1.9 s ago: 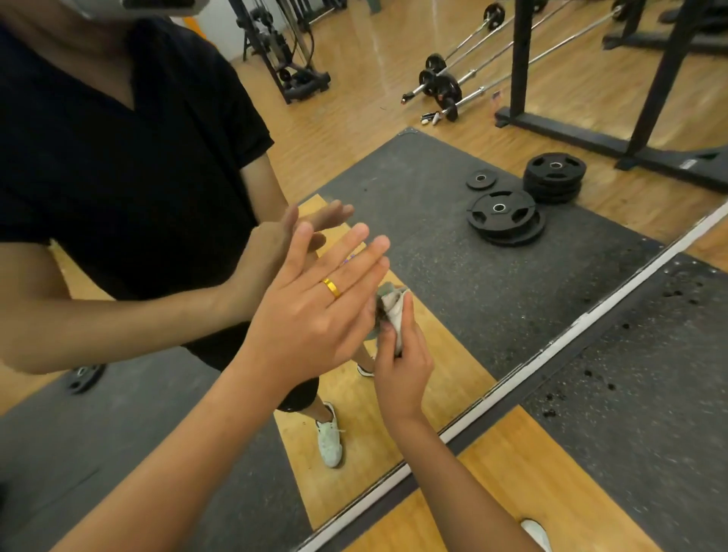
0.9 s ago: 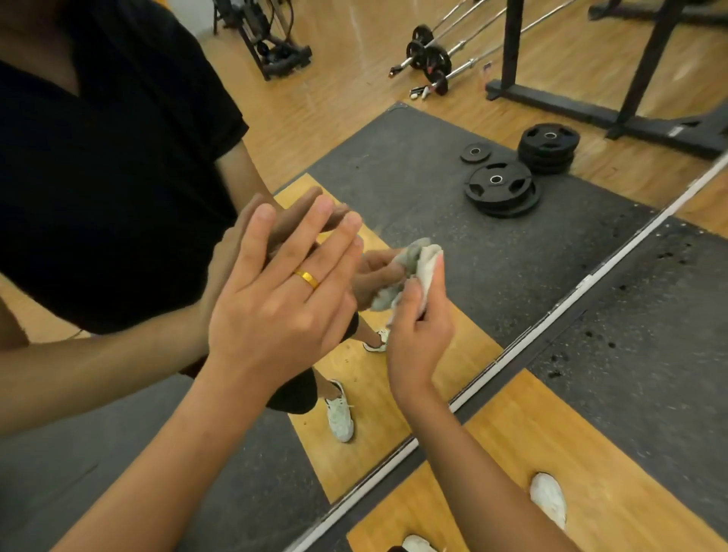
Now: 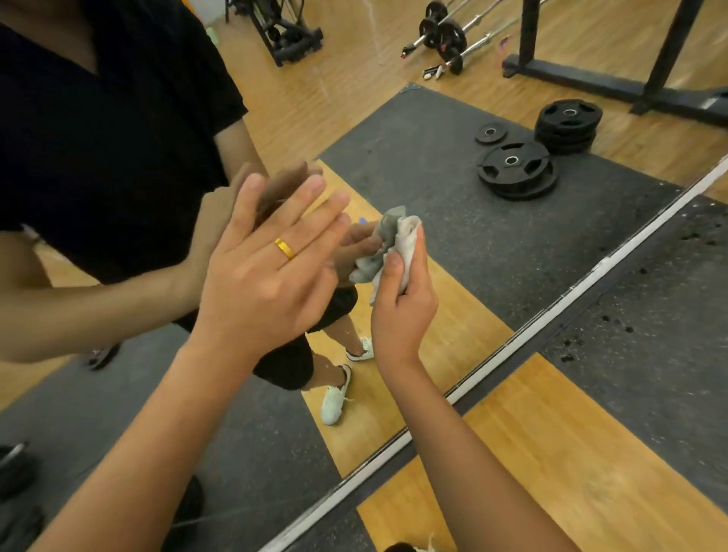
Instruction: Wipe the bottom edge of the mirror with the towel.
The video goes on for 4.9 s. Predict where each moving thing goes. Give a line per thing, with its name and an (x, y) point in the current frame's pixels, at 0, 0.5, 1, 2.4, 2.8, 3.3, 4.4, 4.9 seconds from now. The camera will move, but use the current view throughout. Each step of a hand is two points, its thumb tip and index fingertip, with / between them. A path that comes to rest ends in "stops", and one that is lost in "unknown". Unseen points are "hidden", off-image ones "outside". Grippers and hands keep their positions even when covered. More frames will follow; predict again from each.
crumpled white towel: (404, 244) (402, 249) (350, 278) (324, 306) (270, 338) (246, 380) (203, 427) (167, 461)
left hand: (312, 234)/(328, 203) (199, 307)/(204, 271) (205, 313)/(208, 273) (171, 390)/(184, 357) (39, 450)/(45, 414) (59, 445)/(62, 409) (43, 457)/(64, 427) (30, 515)/(52, 477)
right hand: (400, 252)/(421, 224) (399, 256)/(417, 231) (344, 289)/(358, 265) (316, 316)/(333, 288) (258, 353)/(277, 328) (234, 397)/(251, 373) (190, 439)/(219, 410) (154, 477)/(184, 445)

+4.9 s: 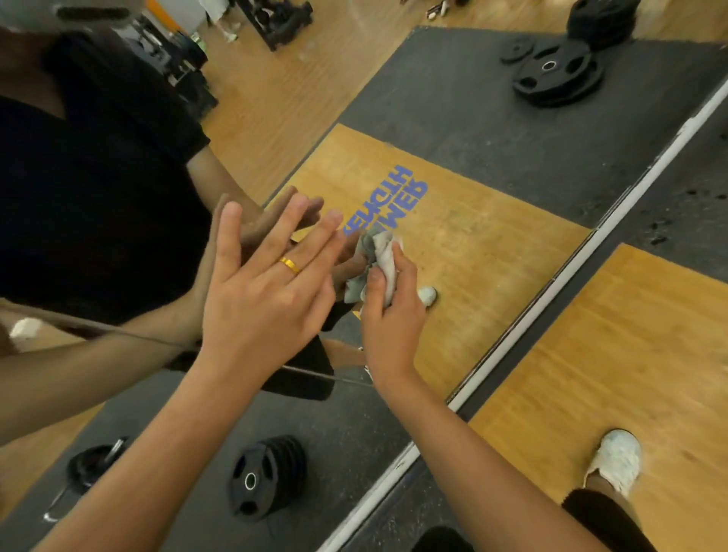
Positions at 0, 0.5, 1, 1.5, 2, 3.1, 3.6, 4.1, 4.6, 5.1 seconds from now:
crumpled white towel: (383, 259) (332, 333) (388, 322) (409, 308) (414, 290) (483, 212) (484, 212) (468, 209) (496, 195) (538, 172)
left hand: (316, 258)/(325, 223) (318, 282)/(330, 251) (320, 282)/(328, 251) (319, 281)/(329, 250) (364, 286)/(371, 254) (364, 280)/(373, 238) (416, 258)/(423, 227) (430, 242)/(437, 215) (429, 244)/(436, 220) (434, 243)/(437, 221)
right hand: (379, 270)/(393, 246) (336, 344)/(343, 318) (386, 330)/(396, 310) (406, 313)/(416, 296) (414, 296)/(424, 279) (481, 217)/(494, 203) (480, 215)/(493, 199) (466, 219)/(483, 196) (494, 202)/(505, 189) (537, 176)/(539, 164)

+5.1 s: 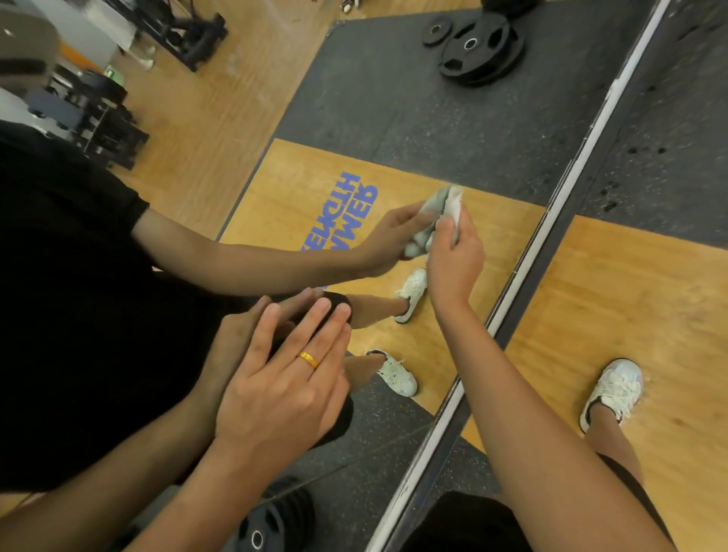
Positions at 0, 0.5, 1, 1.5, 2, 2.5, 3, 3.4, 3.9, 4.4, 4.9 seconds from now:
crumpled white towel: (453, 208) (436, 265) (437, 242) (442, 149) (450, 108) (452, 106) (490, 153) (500, 85) (507, 90) (515, 90) (529, 125)
left hand: (332, 350)/(335, 314) (332, 352)/(338, 317) (386, 309)/(400, 274) (384, 286)/(388, 249) (393, 280)/(384, 240) (389, 283)/(387, 246) (461, 151)/(460, 126) (461, 159)/(462, 133) (465, 157)/(463, 136) (467, 159)/(460, 142) (541, 74)/(537, 60)
right hand: (452, 215)/(453, 196) (434, 268)/(444, 250) (438, 249)/(448, 224) (448, 157)/(459, 130) (456, 115)/(461, 95) (452, 117)/(467, 91) (489, 158)/(492, 142) (503, 92)/(511, 72) (507, 97)/(516, 75) (520, 98)/(528, 80) (532, 128)/(520, 125)

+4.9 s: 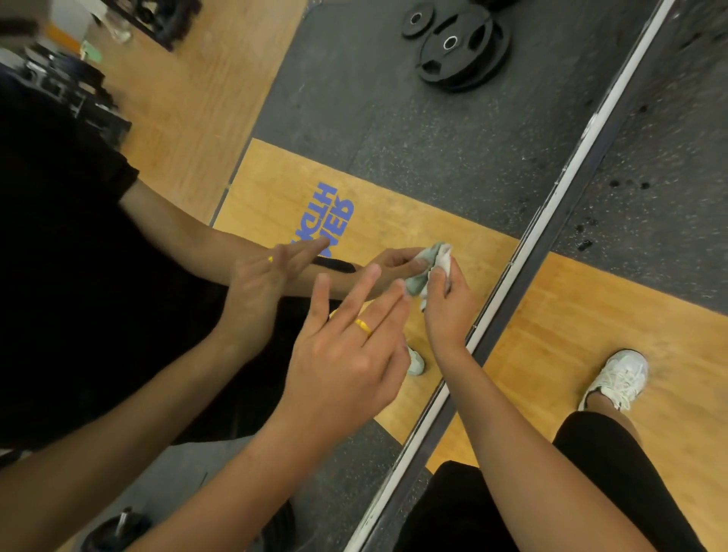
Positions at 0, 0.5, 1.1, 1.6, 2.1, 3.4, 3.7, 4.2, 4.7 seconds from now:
crumpled white towel: (441, 263) (447, 190) (479, 180) (478, 175) (481, 180) (498, 133) (504, 117) (529, 75) (537, 64)
left hand: (390, 321)/(395, 290) (387, 284)/(392, 259) (386, 281)/(392, 248) (391, 279)/(393, 248) (420, 265)/(426, 242) (446, 178)/(454, 130) (452, 178)/(460, 137) (451, 182)/(462, 140) (454, 177)/(462, 142)
right hand: (443, 270)/(434, 258) (448, 200)/(460, 173) (477, 183)/(485, 168) (474, 182)/(484, 160) (484, 183)/(488, 164) (495, 139)/(502, 122) (508, 119)/(518, 102) (533, 79)/(543, 60) (536, 71)/(548, 49)

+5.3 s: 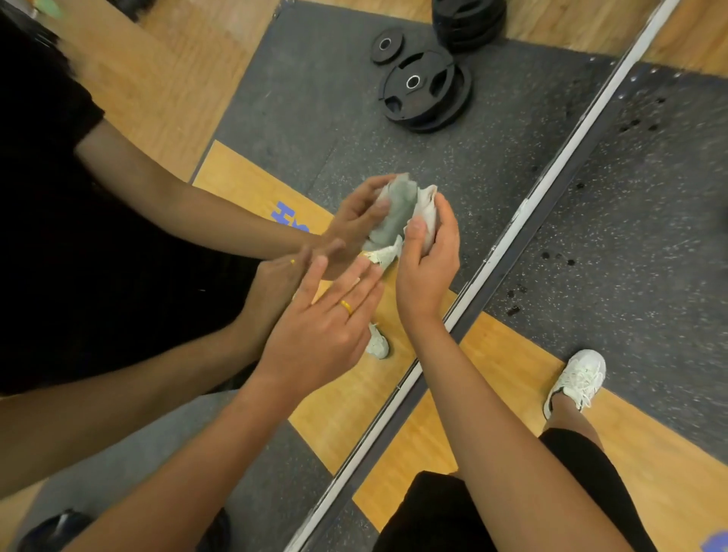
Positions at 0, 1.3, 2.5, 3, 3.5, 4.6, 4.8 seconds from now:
crumpled white towel: (424, 212) (454, 171) (477, 134) (482, 136) (499, 73) (525, 31) (537, 46)
left hand: (357, 302)/(367, 268) (370, 303)/(382, 277) (412, 254)/(423, 228) (471, 231)/(490, 182) (477, 119)/(490, 85) (484, 124)/(488, 90) (480, 128)/(486, 96)
right hand: (424, 223)/(439, 200) (455, 181)/(463, 164) (483, 144)/(492, 126) (487, 145)/(496, 132) (500, 84)/(508, 68) (532, 37)/(546, 13) (545, 37)/(548, 30)

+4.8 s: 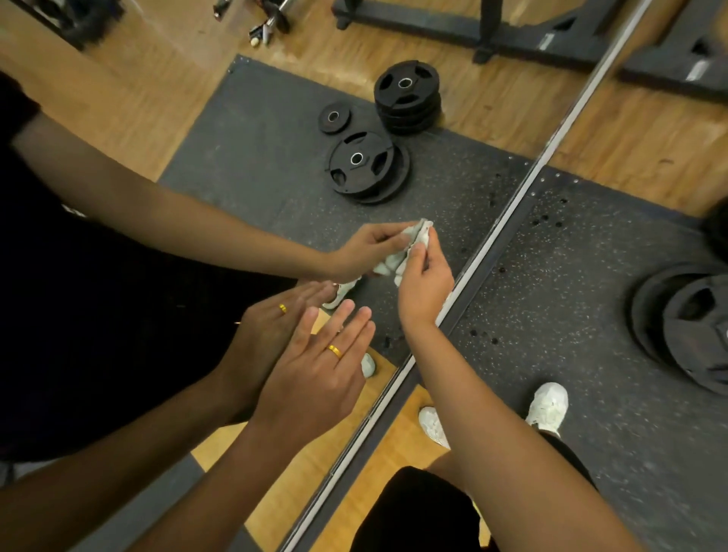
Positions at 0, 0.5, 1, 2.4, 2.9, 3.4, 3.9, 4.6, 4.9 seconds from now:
crumpled white towel: (419, 241) (424, 215) (430, 187) (462, 192) (477, 178) (484, 165) (489, 145) (551, 37) outside
left hand: (352, 352)/(361, 315) (346, 345)/(358, 306) (347, 343)/(356, 311) (442, 219)/(452, 192) (433, 224)/(451, 195) (434, 222)/(450, 192) (463, 188)/(481, 138) (488, 129)/(483, 98) (489, 128)/(480, 101)
right hand: (423, 241)/(430, 225) (425, 225)/(435, 205) (437, 196)/(448, 176) (468, 193)/(470, 179) (481, 179)/(482, 167) (491, 162)/(490, 153) (494, 148)/(498, 131) (563, 35)/(555, 37) outside

